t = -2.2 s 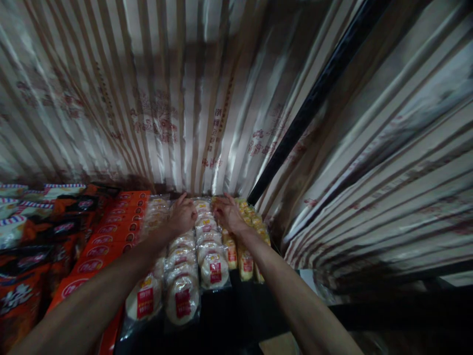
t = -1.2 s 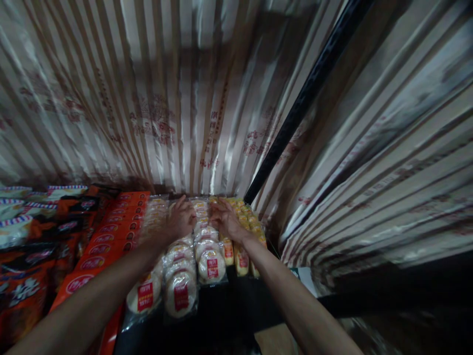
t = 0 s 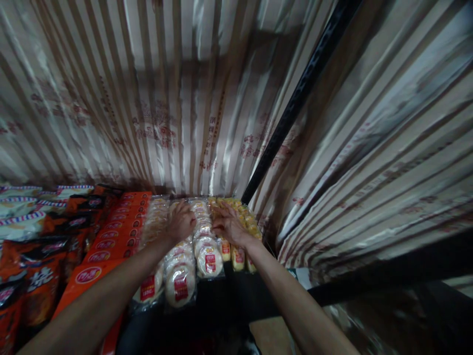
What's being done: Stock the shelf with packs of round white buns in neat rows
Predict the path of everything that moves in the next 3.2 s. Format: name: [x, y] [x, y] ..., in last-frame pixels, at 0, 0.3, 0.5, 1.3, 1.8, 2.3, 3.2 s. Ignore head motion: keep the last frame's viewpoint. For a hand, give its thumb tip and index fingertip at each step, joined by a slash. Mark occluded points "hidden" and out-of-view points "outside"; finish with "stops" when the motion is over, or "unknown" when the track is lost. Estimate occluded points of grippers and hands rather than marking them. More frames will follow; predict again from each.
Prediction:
left hand: [193, 219]/[194, 222] [195, 226]/[195, 227] [196, 231]/[195, 233] [195, 229]/[197, 231] [194, 231]/[197, 228] [196, 238]/[198, 239] [180, 220]/[183, 223]
right hand: [213, 230]/[213, 230] [216, 228]/[213, 230] [216, 228]/[213, 229] [216, 228]/[212, 225] [214, 238]/[214, 240] [215, 235]/[213, 235] [202, 216]/[198, 217]

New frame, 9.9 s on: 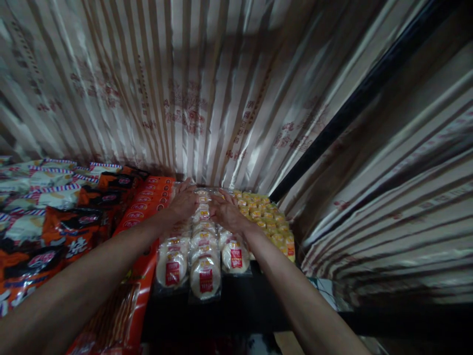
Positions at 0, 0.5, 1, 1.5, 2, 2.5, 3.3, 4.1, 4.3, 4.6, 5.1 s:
left hand: [195, 203]/[197, 206] [196, 211]/[198, 214] [197, 211]/[199, 212] [197, 211]/[199, 214] [197, 211]/[199, 212] [195, 220]/[197, 222] [197, 220]/[197, 222] [196, 231]/[196, 233] [197, 231]/[197, 232] [197, 231]/[197, 232] [196, 245]/[198, 243]
right hand: [212, 220]/[212, 218] [214, 215]/[213, 216] [211, 227]/[212, 226] [211, 226]/[213, 225] [217, 224]/[215, 226] [216, 222]/[215, 222] [217, 236]/[215, 237] [216, 236]/[217, 234] [214, 245]/[217, 246] [216, 249]/[218, 251] [219, 243]/[219, 247]

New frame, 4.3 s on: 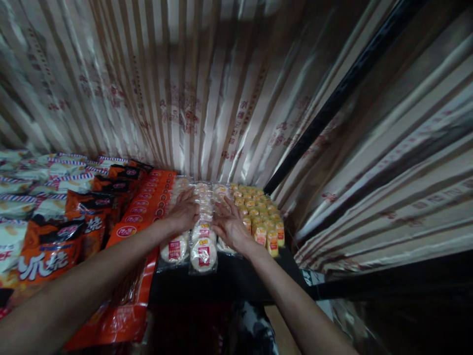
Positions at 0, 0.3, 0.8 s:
left hand: [198, 216]/[198, 217] [198, 216]/[197, 217] [197, 227]/[198, 225]

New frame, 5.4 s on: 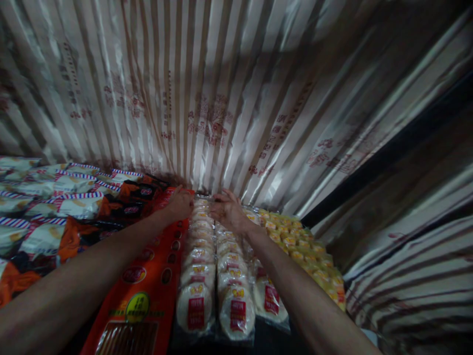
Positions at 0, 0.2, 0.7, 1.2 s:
right hand: [211, 215]/[210, 213] [212, 220]/[210, 218] [215, 215]/[212, 217] [211, 224]/[208, 224]

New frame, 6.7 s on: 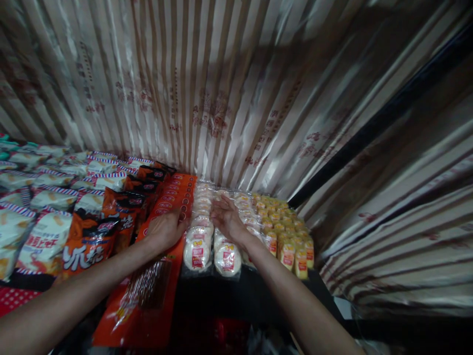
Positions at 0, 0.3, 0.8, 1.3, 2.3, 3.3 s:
left hand: [186, 221]/[182, 220] [184, 236]/[185, 235] [187, 235]/[189, 237] [191, 251]/[198, 242] [209, 211]/[207, 198] [213, 211]/[210, 199]

